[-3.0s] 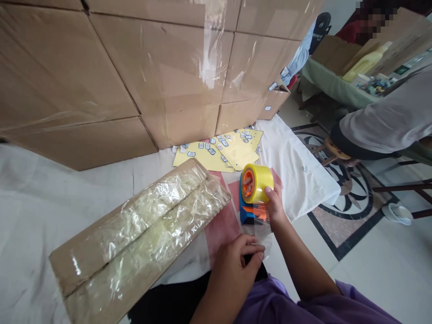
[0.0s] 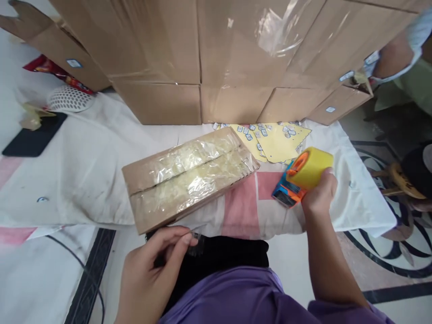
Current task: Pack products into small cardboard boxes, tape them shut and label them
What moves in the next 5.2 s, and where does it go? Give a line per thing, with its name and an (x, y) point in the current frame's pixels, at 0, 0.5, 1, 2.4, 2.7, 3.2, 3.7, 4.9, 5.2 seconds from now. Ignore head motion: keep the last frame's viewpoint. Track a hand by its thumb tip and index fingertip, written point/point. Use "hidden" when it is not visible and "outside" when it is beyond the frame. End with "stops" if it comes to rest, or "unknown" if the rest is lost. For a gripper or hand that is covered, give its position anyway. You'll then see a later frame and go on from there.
strip of clear tape: (196, 245) (158, 253) (126, 256) (150, 196) (152, 196) (151, 192) (151, 194) hidden hidden
left hand: (189, 236)/(187, 236) (142, 248)/(141, 239) (118, 248)/(119, 234) (156, 228)/(153, 213) (157, 232)/(160, 215) (158, 228)/(158, 213) (166, 224)/(160, 214) (158, 214)/(144, 202) (158, 212)/(142, 206)

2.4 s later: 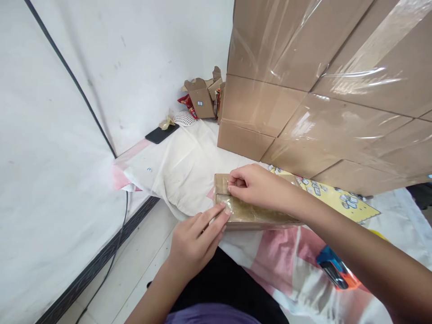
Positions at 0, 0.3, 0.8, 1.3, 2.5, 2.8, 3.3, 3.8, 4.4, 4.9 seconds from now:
taped small cardboard box: (255, 205) (255, 205) (255, 205) (255, 205) (245, 200) (244, 201) (251, 199) (241, 197) (256, 191) (255, 191)
small white label sticker: hidden hidden hidden hidden hidden hidden hidden (350, 185) (290, 227) hidden
left hand: (218, 226)/(229, 215) (215, 231)/(229, 218) (218, 228)/(229, 216) (222, 228)/(229, 218) (215, 218)/(217, 204) (214, 215)/(214, 206) (220, 213)/(221, 206) (226, 204)/(218, 184) (231, 201)/(225, 187) unknown
right hand: (232, 190)/(236, 196) (230, 191)/(235, 197) (231, 187)/(240, 191) (220, 182)/(232, 179) outside (340, 214)/(330, 213) (322, 205)/(324, 204) (358, 186)/(362, 193) (290, 222)/(285, 218) (291, 220)/(286, 214)

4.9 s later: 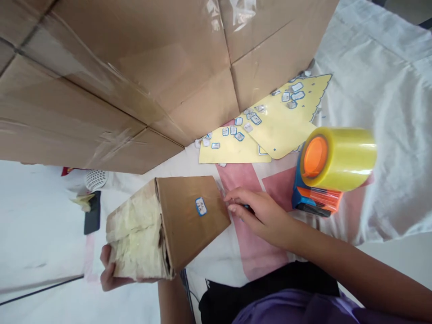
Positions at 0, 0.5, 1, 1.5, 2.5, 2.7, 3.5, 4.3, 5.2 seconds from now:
taped small cardboard box: (165, 225) (166, 224) (164, 223) (160, 223) (164, 218) (164, 217) (170, 219) (165, 217) (156, 220)
small white label sticker: hidden hidden hidden hidden hidden hidden hidden (232, 191) (216, 194)
small blue-bordered label sticker: (200, 207) (220, 200) (228, 201) (221, 199) (225, 133) (225, 129) hidden hidden hidden
right hand: (231, 204)/(222, 204) (224, 207)/(216, 192) (225, 205)/(230, 201) (222, 202)/(222, 199) (235, 139)/(230, 143) (232, 126)/(235, 132) (233, 128)/(237, 125) (231, 191)/(230, 192) (228, 210)/(210, 200)

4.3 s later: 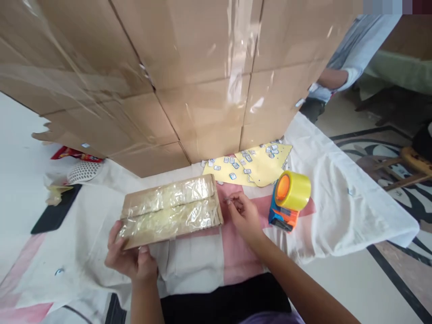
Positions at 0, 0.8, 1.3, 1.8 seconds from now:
taped small cardboard box: (171, 212) (164, 212) (159, 212) (156, 214)
small white label sticker: (229, 201) (217, 201) (209, 199) (209, 199)
right hand: (229, 201)/(228, 201) (223, 216)/(213, 203) (206, 232)/(209, 191) (213, 227)/(212, 201)

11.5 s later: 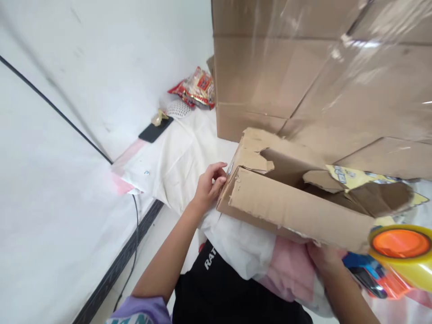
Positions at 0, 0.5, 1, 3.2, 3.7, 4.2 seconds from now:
open small cardboard box with torn flaps: hidden (285, 196) hidden hidden (247, 198) (243, 194)
red snack packet: (184, 93) (184, 93) hidden (144, 69) (253, 193) (240, 189)
small blue-bordered label sticker: (229, 170) (220, 177) (237, 106) hidden hidden hidden
left hand: (225, 176)/(226, 167) (215, 177)/(218, 177) (237, 93)/(234, 117) (91, 15)/outside (237, 179)/(222, 162) (217, 182)/(225, 156)

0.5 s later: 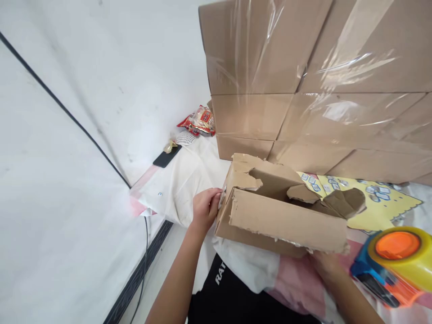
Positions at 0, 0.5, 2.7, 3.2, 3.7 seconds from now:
open small cardboard box with torn flaps: (283, 207) hidden hidden (247, 210) (243, 207)
red snack packet: (191, 125) hidden (162, 117) (252, 205) (241, 204)
small blue-bordered label sticker: (222, 193) (225, 146) hidden hidden hidden
left hand: (217, 192)/(220, 192) (224, 141)/(225, 152) (136, 96)/(120, 90) (234, 192)/(222, 180) (220, 197)/(225, 175)

